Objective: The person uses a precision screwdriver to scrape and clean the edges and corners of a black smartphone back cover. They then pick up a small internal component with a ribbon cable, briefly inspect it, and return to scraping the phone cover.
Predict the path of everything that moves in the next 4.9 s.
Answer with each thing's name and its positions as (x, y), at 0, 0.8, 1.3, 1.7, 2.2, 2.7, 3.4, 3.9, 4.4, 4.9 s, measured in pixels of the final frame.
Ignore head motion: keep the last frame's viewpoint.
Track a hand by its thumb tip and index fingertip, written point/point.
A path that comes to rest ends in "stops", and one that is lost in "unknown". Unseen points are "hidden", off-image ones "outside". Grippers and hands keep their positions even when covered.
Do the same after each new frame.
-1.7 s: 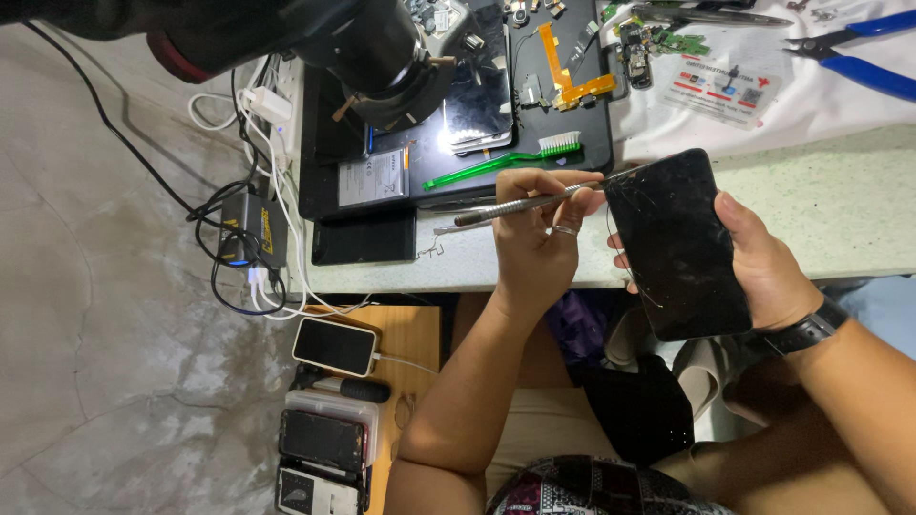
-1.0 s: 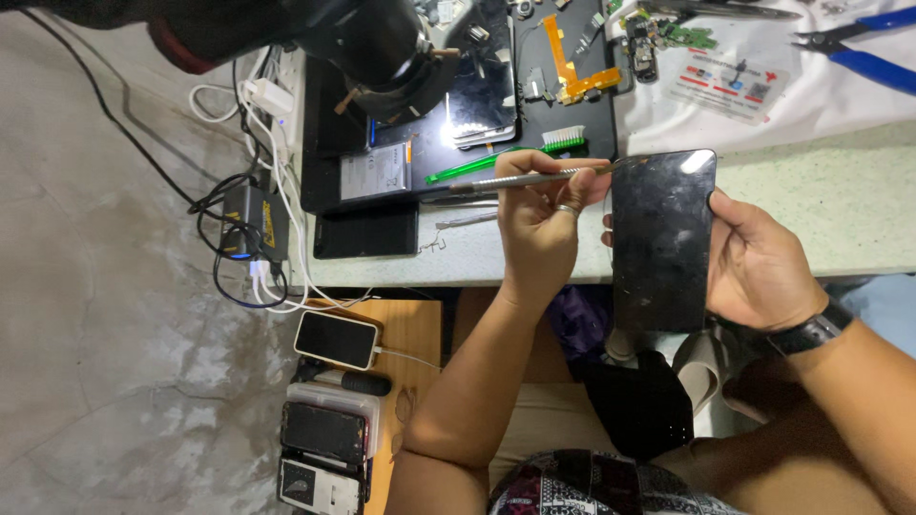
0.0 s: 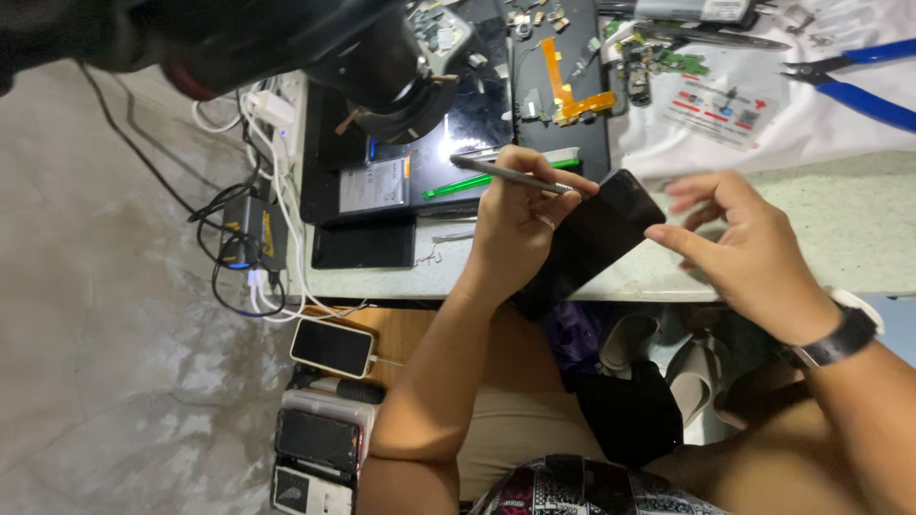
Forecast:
black smartphone back cover: (590, 240) (602, 242) (602, 243) stops
silver precision screwdriver: (518, 176) (584, 179) (581, 181) (575, 186) (566, 192) (562, 169) (561, 191) (565, 213) (589, 248) (586, 209)
left hand: (572, 195)/(549, 175) (630, 186)/(612, 167) (626, 187)/(604, 172) (623, 185)/(601, 175) (619, 182)/(593, 177) (620, 175)/(590, 165) (616, 187)/(589, 179) (626, 202)/(597, 195) (641, 213)/(617, 211) (634, 196)/(612, 188)
right hand: (661, 233)/(670, 198) (670, 215)/(655, 196) (667, 216)/(652, 196) (661, 240)/(656, 191) (662, 268)/(648, 186) (661, 265)/(652, 183) (661, 261)/(652, 180) (661, 263)/(650, 185) (661, 262)/(654, 183) (663, 263)/(660, 183)

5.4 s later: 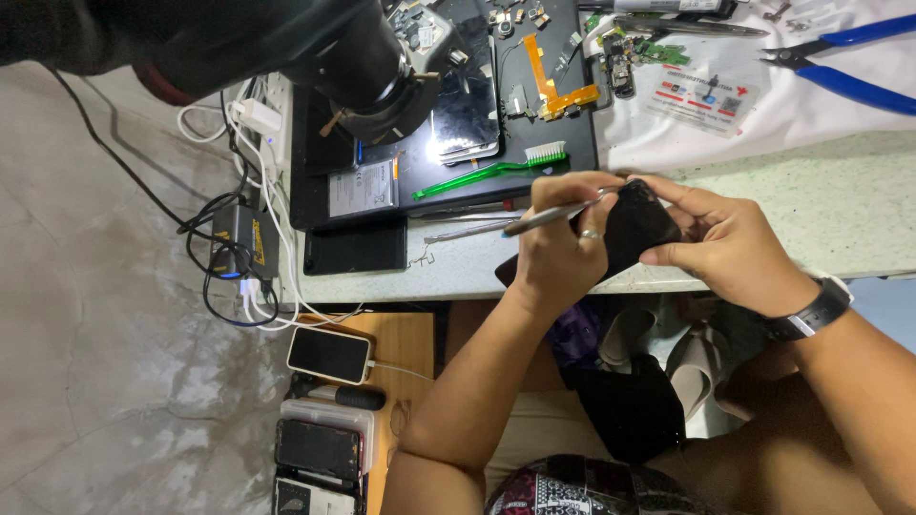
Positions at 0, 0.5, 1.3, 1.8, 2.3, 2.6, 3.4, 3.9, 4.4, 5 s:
silver precision screwdriver: (558, 213) (552, 208) (546, 202) (558, 222) (565, 221) (563, 208) (549, 167) (565, 169) (575, 211) (552, 190)
left hand: (610, 191)/(584, 185) (606, 194)/(580, 191) (602, 190)/(574, 188) (608, 197)/(586, 195) (613, 194)/(593, 192) (612, 189)/(586, 184) (607, 176)/(575, 161) (614, 176)/(589, 159) (620, 193)/(603, 188) (605, 186)/(574, 176)

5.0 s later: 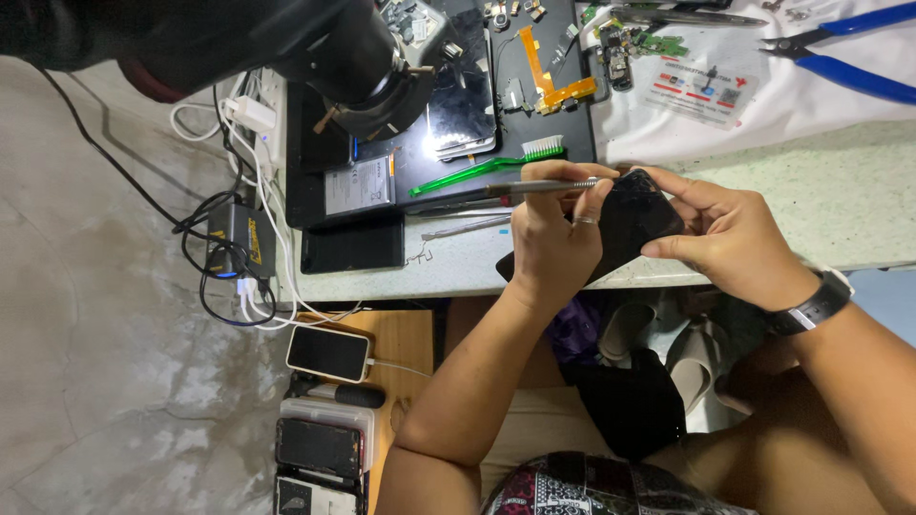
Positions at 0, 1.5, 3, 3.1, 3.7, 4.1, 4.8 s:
black smartphone back cover: (600, 237) (596, 231) (667, 235) (667, 237) (661, 234) (665, 235) (670, 239)
silver precision screwdriver: (550, 186) (519, 187) (534, 230) (533, 231) (526, 232) (529, 236) (536, 235)
left hand: (602, 181)/(571, 172) (575, 181)/(551, 169) (582, 210)/(568, 199) (578, 212)/(564, 199) (572, 212)/(561, 202) (574, 215)/(567, 209) (582, 214)/(571, 209)
right hand: (646, 250)/(641, 168) (654, 244)/(648, 166) (652, 180)/(640, 175) (644, 178)/(640, 152) (602, 247)/(631, 142) stops

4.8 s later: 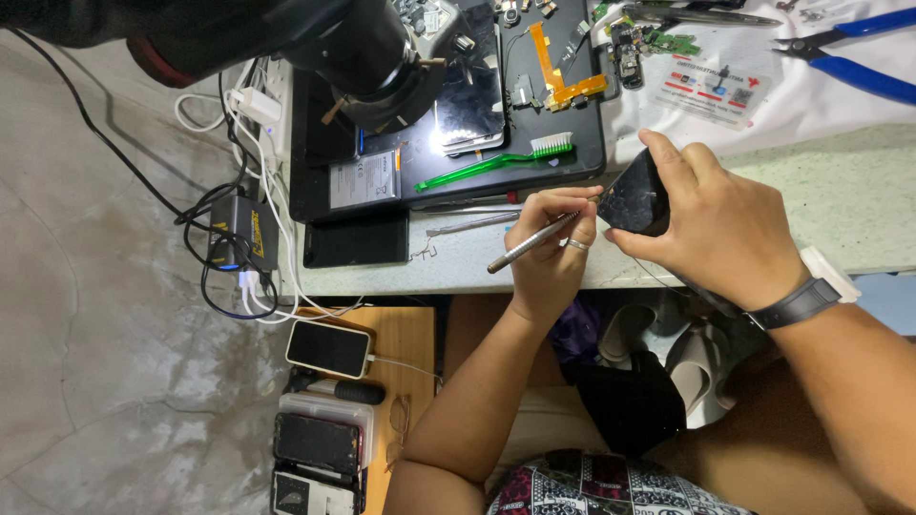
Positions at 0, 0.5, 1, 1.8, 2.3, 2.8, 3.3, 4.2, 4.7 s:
black smartphone back cover: (683, 239) (689, 237) (688, 239) (693, 230) (705, 227) (709, 227) (729, 233) (724, 232) (702, 227)
silver precision screwdriver: (545, 232) (554, 234) (543, 230) (525, 199) (535, 191) (537, 190) (552, 188) (558, 184) (532, 205)
left hand: (593, 211)/(582, 206) (601, 211)/(590, 207) (594, 210)/(583, 210) (575, 194)/(566, 194) (574, 196)/(548, 183) (574, 197)/(550, 184) (595, 212)/(570, 190) (597, 206)/(574, 186) (581, 211)/(556, 196)
right hand: (616, 242)/(650, 134) (617, 240)/(648, 141) (617, 240)/(646, 142) (617, 242)/(636, 143) (627, 246)/(637, 144) (629, 248)/(634, 147) (644, 258)/(625, 167) (642, 258)/(625, 166) (629, 245)/(633, 152)

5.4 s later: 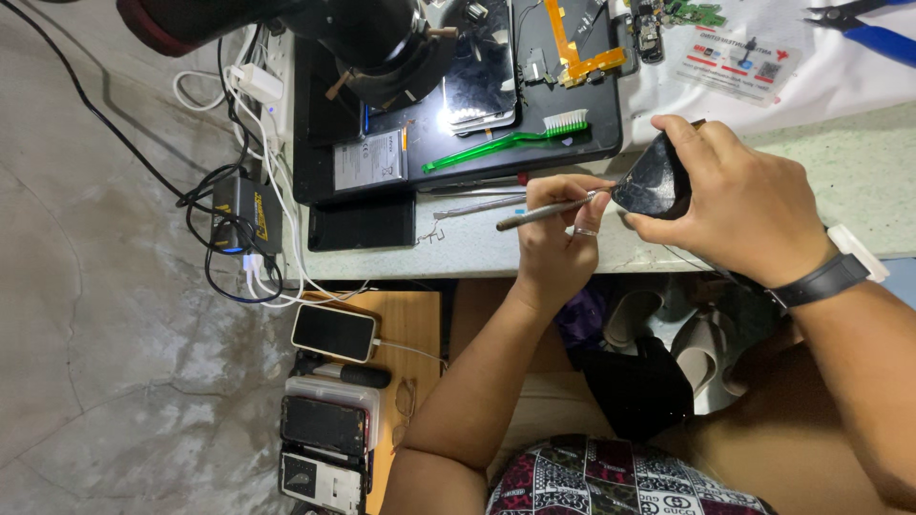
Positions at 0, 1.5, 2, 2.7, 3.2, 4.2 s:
black smartphone back cover: (708, 210) (709, 216) (710, 217) (717, 218) (735, 215) (737, 212)
silver precision screwdriver: (551, 210) (546, 205) (549, 208) (539, 186) (547, 178) (550, 179)
left hand: (604, 196)/(581, 191) (603, 196)/(575, 188) (607, 195)/(579, 188) (590, 186)/(560, 176) stops
right hand: (633, 220)/(663, 122) (630, 223)/(666, 121) (630, 223)/(665, 122) (632, 227)/(658, 125) (644, 232)/(654, 130) (649, 232)/(647, 135)

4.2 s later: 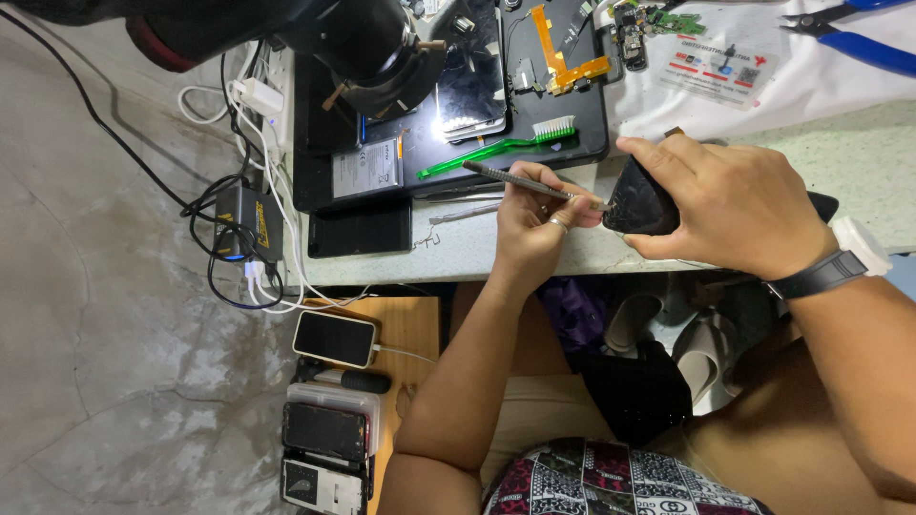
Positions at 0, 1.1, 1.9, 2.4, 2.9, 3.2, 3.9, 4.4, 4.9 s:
black smartphone back cover: (716, 213) (708, 214) (698, 211) (691, 213) (681, 219) stops
silver precision screwdriver: (537, 186) (524, 192) (538, 205) (552, 229) (574, 249) (548, 219) (568, 244) (526, 192) (524, 190)
left hand: (581, 196)/(553, 184) (570, 193)/(543, 183) (590, 199)/(562, 195) (598, 207)/(577, 204) (599, 210)/(587, 210) (592, 200)/(571, 198) (601, 211)/(584, 211) (578, 193)/(549, 183) (571, 194)/(545, 183)
right hand: (633, 235)/(626, 141) (628, 232)/(633, 135) (626, 227)/(646, 124) (621, 223)/(647, 127) (616, 221)/(648, 133) (614, 225)/(648, 135) stops

